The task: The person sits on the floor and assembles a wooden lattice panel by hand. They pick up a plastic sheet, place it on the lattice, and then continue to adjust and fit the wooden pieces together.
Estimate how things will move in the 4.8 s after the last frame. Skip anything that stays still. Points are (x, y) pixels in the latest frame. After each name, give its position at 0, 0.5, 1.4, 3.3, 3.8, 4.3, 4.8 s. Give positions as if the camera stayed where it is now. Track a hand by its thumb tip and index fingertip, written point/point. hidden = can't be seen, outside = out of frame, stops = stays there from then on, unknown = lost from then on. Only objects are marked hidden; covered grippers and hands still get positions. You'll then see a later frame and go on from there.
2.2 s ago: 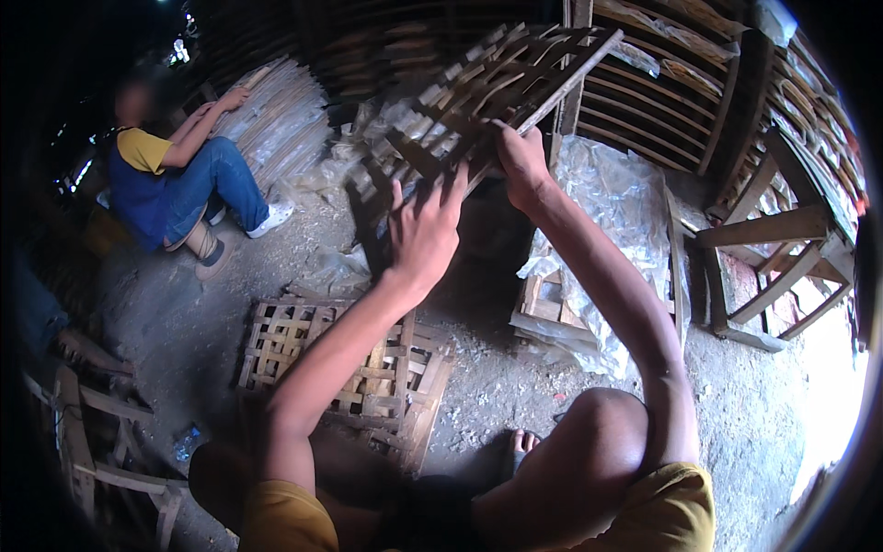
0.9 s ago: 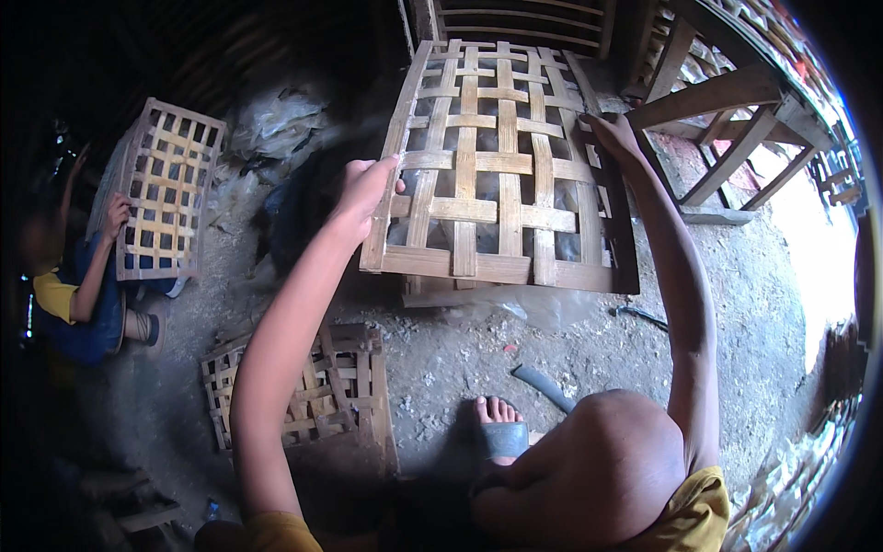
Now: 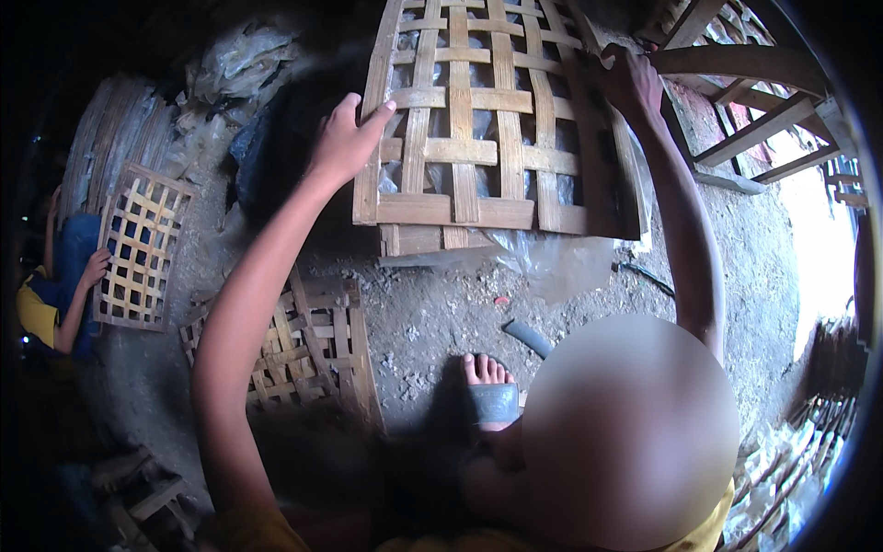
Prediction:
woven bamboo lattice panel: (490, 103) (485, 143) stops
woven bamboo lattice panel: (273, 352) (273, 352) (292, 342) (279, 485) (414, 425) (448, 391) (472, 368)
left hand: (394, 104)/(361, 103) (220, 288)/(207, 268) (211, 402)/(195, 397) unknown
right hand: (592, 57)/(608, 54) (654, 51)/(646, 41) (360, 339)/(348, 331) outside outside outside outside

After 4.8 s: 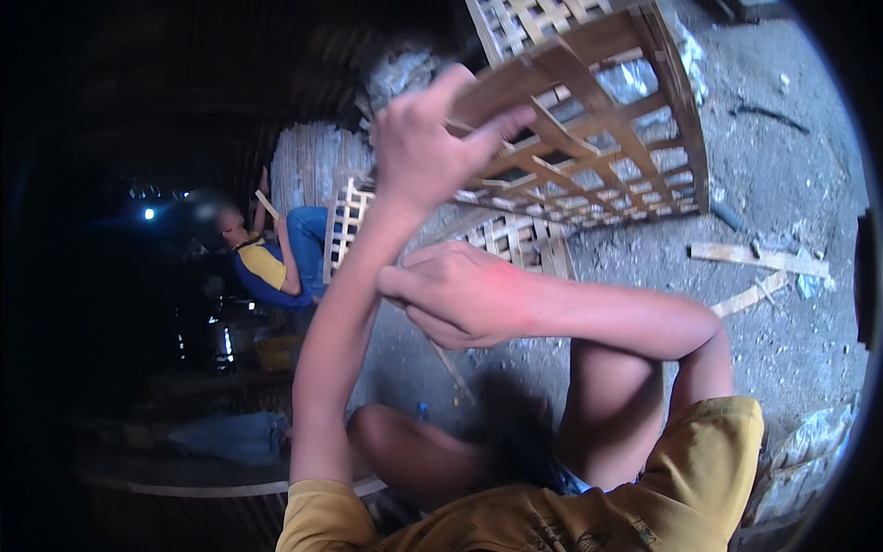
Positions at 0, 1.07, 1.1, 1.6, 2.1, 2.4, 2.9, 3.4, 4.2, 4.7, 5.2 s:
woven bamboo lattice panel: (579, 145) (425, 323) (423, 331) (463, 361) (440, 372) (436, 371) (442, 357) (448, 352) (434, 351) (434, 339) (424, 342)
left hand: (528, 122)/(480, 94) (376, 296)/(406, 293) (368, 307)/(404, 301) (391, 330)/(422, 336) (392, 337)/(426, 320) (415, 349)/(412, 319) (382, 316)/(431, 314) (366, 332)/(410, 316) (366, 334)/(410, 309) stops
right hand: (404, 307)/(406, 292) (437, 312)/(425, 309) (438, 320)/(425, 315) (422, 364)/(402, 358) (552, 380)/(546, 370) (562, 378)/(553, 373) (478, 367)/(461, 360) (412, 348)/(389, 347) (406, 343)/(381, 340) (426, 347)/(405, 336) (420, 340)/(401, 340)

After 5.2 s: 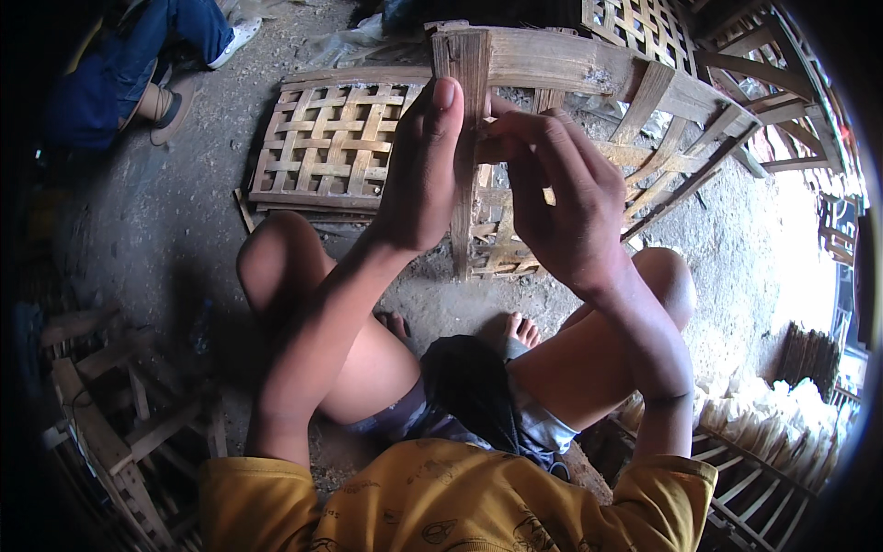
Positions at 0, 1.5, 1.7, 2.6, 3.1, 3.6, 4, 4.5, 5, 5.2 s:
woven bamboo lattice panel: (579, 159) (579, 164) (583, 168) (605, 170) (600, 169) (596, 163) (613, 167) (602, 167) (586, 159) (588, 164)
small thin bamboo sliver: hidden (512, 181) hidden hidden (563, 153) (519, 207) (534, 157) (516, 148) (504, 149) (509, 155)
left hand: (436, 69)/(515, 108) (451, 74)/(522, 116) (457, 79)/(528, 116) (467, 87)/(538, 115) (454, 69)/(539, 127) (455, 44)/(539, 102) (466, 39)/(536, 101) (449, 37)/(529, 86) (431, 40)/(521, 58) (441, 45)/(527, 69)
right hand: (512, 151)/(507, 133) (539, 172)/(523, 158) (546, 152)/(538, 136) (527, 167)/(534, 141) (561, 188)/(564, 186) (549, 231)/(536, 213) (556, 181)/(552, 160) (524, 179)/(518, 157) (506, 176)/(505, 154) (510, 180)/(509, 155)

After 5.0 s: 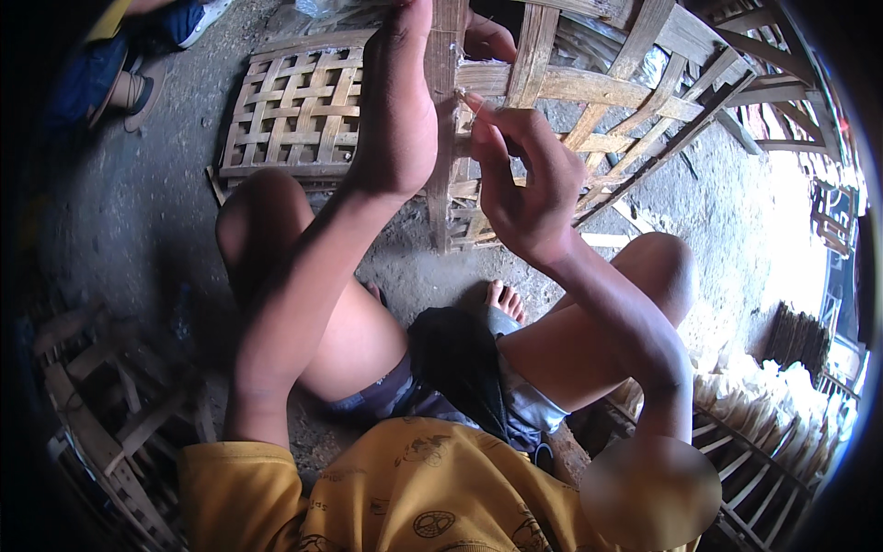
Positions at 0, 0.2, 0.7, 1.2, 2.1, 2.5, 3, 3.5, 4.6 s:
small thin bamboo sliver: (472, 102) (478, 108) (460, 119) hidden hidden (453, 112) (439, 130) (456, 145) hidden
left hand: outside/(488, 0) outside/(495, 12) outside/(476, 3) outside outside/(469, 1) outside outside outside outside/(449, 10)
right hand: (475, 133)/(472, 107) (480, 137)/(477, 108) (471, 145)/(462, 127) (467, 187)/(446, 180) (465, 155)/(474, 150) (480, 142)/(470, 110) (472, 157)/(446, 137) (489, 170)/(477, 152) (474, 184)/(458, 168)

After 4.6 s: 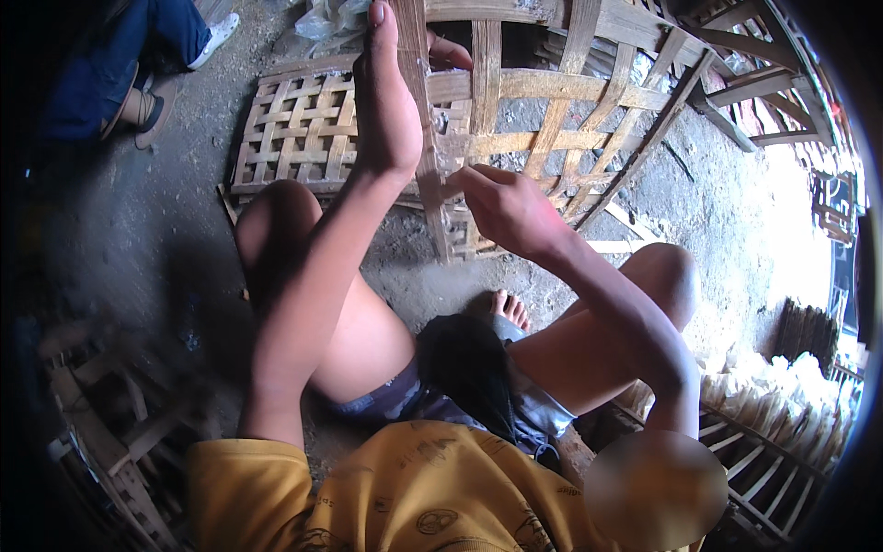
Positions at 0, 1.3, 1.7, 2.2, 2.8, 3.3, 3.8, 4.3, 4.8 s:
left hand: (367, 10)/(439, 33) (347, 12)/(411, 29) (364, 11)/(427, 34) (357, 10)/(423, 23) (361, 6)/(433, 17) (356, 10)/(425, 21) (351, 11)/(428, 14) (354, 2)/(430, 9) (355, 7)/(421, 12)
right hand: (471, 192)/(455, 178) (445, 178)/(435, 163) (463, 168)/(455, 151) (465, 174)/(457, 163) (465, 171)/(455, 148) (461, 165)/(452, 146) (449, 178)/(442, 159) (465, 171)/(452, 152) (456, 163)/(451, 141)

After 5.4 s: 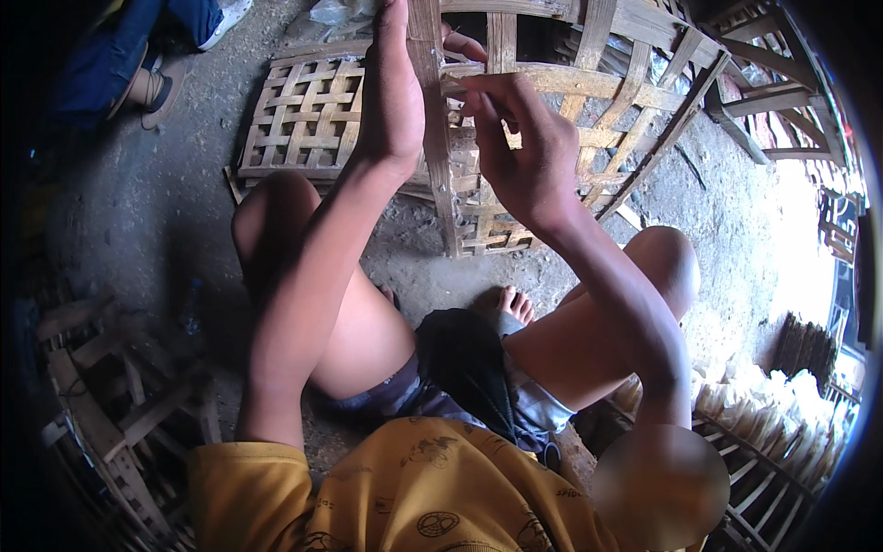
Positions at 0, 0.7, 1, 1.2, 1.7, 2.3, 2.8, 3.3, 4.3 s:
woven bamboo lattice panel: (559, 124) (540, 122) (540, 124) (533, 124) (523, 133) (534, 136) (534, 131) (542, 130) (541, 122)
small thin bamboo sliver: (453, 83) (441, 114) (441, 125) (440, 132) (447, 182) (445, 146) (462, 154) (466, 142) (474, 117)
left hand: outside/(460, 13) outside/(446, 13) outside/(431, 8) (338, 5)/outside outside outside outside outside outside
right hand: (475, 104)/(472, 83) (457, 136)/(453, 117) (469, 141)/(451, 123) (467, 160)/(450, 136) (468, 198)/(454, 192) (479, 168)/(458, 146) (479, 167)/(472, 157) (478, 165)/(456, 157) (498, 137)/(492, 120)

